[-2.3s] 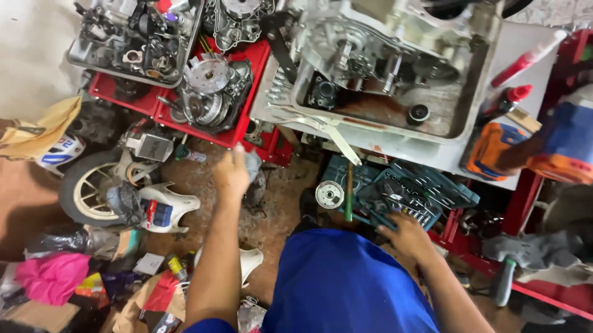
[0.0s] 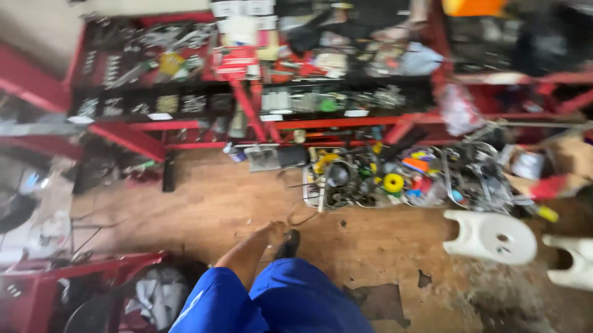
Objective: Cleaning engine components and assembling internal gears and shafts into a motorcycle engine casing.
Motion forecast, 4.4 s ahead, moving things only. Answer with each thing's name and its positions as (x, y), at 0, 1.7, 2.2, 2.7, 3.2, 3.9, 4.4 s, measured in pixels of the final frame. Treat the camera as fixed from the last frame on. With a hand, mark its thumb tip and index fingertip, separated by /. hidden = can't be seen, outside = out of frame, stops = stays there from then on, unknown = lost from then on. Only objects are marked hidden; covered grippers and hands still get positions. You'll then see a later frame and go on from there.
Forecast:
left hand: (292, 236)/(287, 231) (140, 83)/(139, 85) (226, 116)/(234, 106) (302, 183)/(300, 176) (458, 222)/(456, 217) outside outside

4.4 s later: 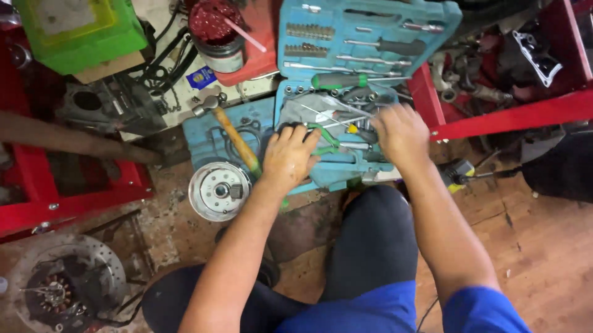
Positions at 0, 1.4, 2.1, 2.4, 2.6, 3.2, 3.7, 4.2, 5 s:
chrome ratchet wrench: hidden hidden (344, 157) (385, 192) (437, 243) (220, 308) outside outside hidden
left hand: (319, 157)/(314, 139) (335, 129)/(318, 114) (322, 136)/(306, 108) (289, 206)/(278, 170) (174, 285)/(168, 247) outside outside outside unknown
right hand: (372, 120)/(382, 122) (347, 154)/(346, 140) (361, 173)/(355, 171) (396, 202)/(389, 221) (448, 230)/(427, 264) (217, 238)/(212, 270) outside outside unknown

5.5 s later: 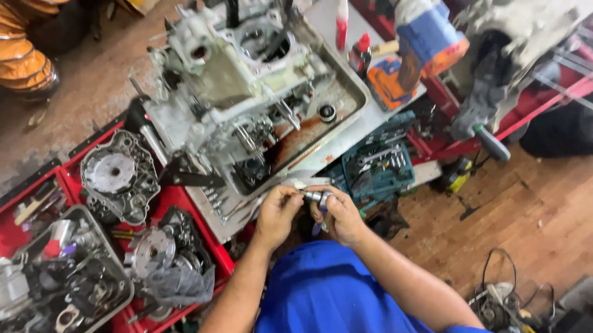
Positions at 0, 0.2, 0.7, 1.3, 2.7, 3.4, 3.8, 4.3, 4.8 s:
chrome ratchet wrench: (321, 213) (317, 195) (292, 183) (285, 170) (264, 159) (258, 161) (261, 159) (259, 162) (267, 150)
chrome bit socket: (311, 195) (317, 169) (316, 141) (307, 127) (292, 126) stops
left hand: (298, 198)/(296, 195) (305, 215)/(306, 207) (282, 198)/(278, 198) (276, 184)/(271, 185) (251, 177)/(235, 180) (237, 183)/(223, 173) (245, 183)/(231, 171) (247, 184)/(234, 188) (251, 172)/(238, 163)
right hand: (328, 195)/(306, 187) (336, 171)/(316, 171) (321, 145)/(311, 154) (311, 133)/(303, 140) (291, 129)/(288, 136) (286, 130)/(280, 137) (288, 128)/(282, 134) (283, 130)/(280, 138) (294, 120)/(281, 128)

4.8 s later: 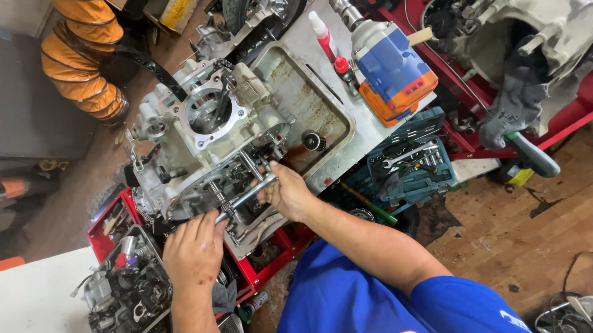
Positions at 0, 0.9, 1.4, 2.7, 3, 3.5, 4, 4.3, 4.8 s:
chrome ratchet wrench: (245, 197) (254, 199) (246, 197) (264, 189) (249, 196) (263, 197) (264, 192) stops
chrome bit socket: (266, 167) hidden hidden hidden hidden (270, 173) (274, 160) stops
left hand: (228, 222)/(215, 215) (251, 210)/(247, 201) (233, 215)/(225, 221) (264, 204)/(258, 203) (234, 213)/(225, 213) (262, 211)/(257, 202) (260, 210)/(254, 203) (257, 207)/(251, 203) (256, 208)/(249, 202)
right hand: (271, 161)/(260, 171) (265, 190)/(261, 174) (263, 186)/(268, 168) (262, 177)/(260, 170) (264, 170)/(261, 165) (266, 182)/(265, 168) (269, 165)/(274, 156) (267, 163)/(279, 158) (268, 162)/(283, 154)

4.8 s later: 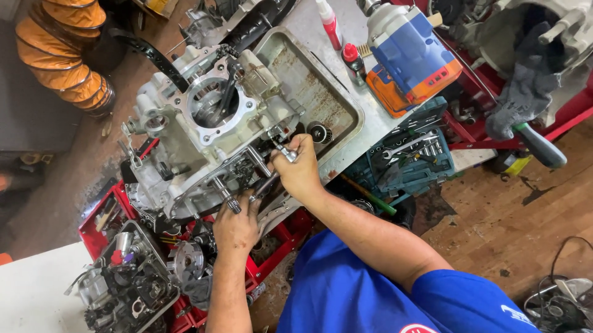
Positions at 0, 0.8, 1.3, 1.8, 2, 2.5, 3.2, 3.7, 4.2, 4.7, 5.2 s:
chrome ratchet wrench: (265, 185) (258, 188) (264, 182) (275, 181) (275, 179) (268, 182) (315, 246) (317, 295) (245, 250) (235, 224) (236, 222)
chrome bit socket: (282, 149) (282, 149) (282, 148) (279, 152) (280, 152) (280, 153) (314, 208) (340, 250) (350, 223) (330, 232) (290, 163)
left hand: (260, 202)/(252, 196) (247, 209)/(234, 207) (267, 197)/(253, 200) (278, 189)/(273, 191) (276, 191)/(271, 189) (264, 194)/(262, 184) (317, 250)/(309, 249) (310, 293)/(320, 300) (238, 239)/(230, 233) (231, 211)/(218, 208) (229, 214)/(219, 209)
right hand: (274, 155)/(290, 147) (273, 149)/(289, 144) (274, 149)/(289, 148) (276, 154)/(288, 155) (274, 154)/(288, 154) (274, 159)/(287, 150) (328, 240)/(301, 225) (345, 257)/(341, 246) (349, 232)/(345, 219) (329, 237)/(336, 226) (289, 174)/(302, 163)

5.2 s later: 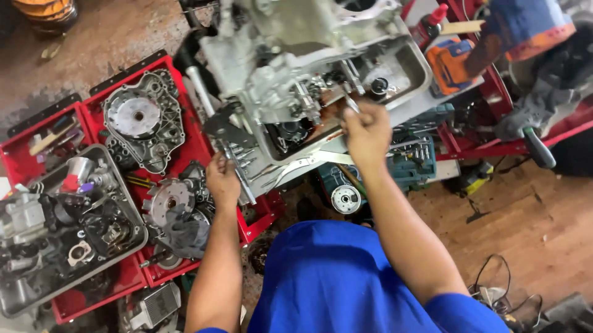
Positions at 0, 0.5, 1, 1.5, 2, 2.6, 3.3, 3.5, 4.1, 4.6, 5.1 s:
chrome bit socket: (351, 104) (341, 93) (343, 93) (343, 92) (342, 94) (342, 91) (341, 92) (343, 96) (340, 90) (341, 94) (344, 94)
left hand: (232, 161)/(222, 154) (225, 179)/(211, 172) (223, 193)/(208, 184) (218, 201)/(203, 193) (217, 203)/(203, 195) (218, 208)/(203, 198) (219, 212)/(204, 203) stops
right hand: (349, 113)/(361, 107) (343, 91)/(345, 98) (337, 97)/(345, 95) (339, 96)/(348, 94) (337, 94)/(348, 88) (338, 97)/(338, 94) (346, 92)/(343, 93) (334, 97)/(340, 87) (342, 93)/(340, 92) (333, 102)/(333, 100) (338, 97)/(345, 90)

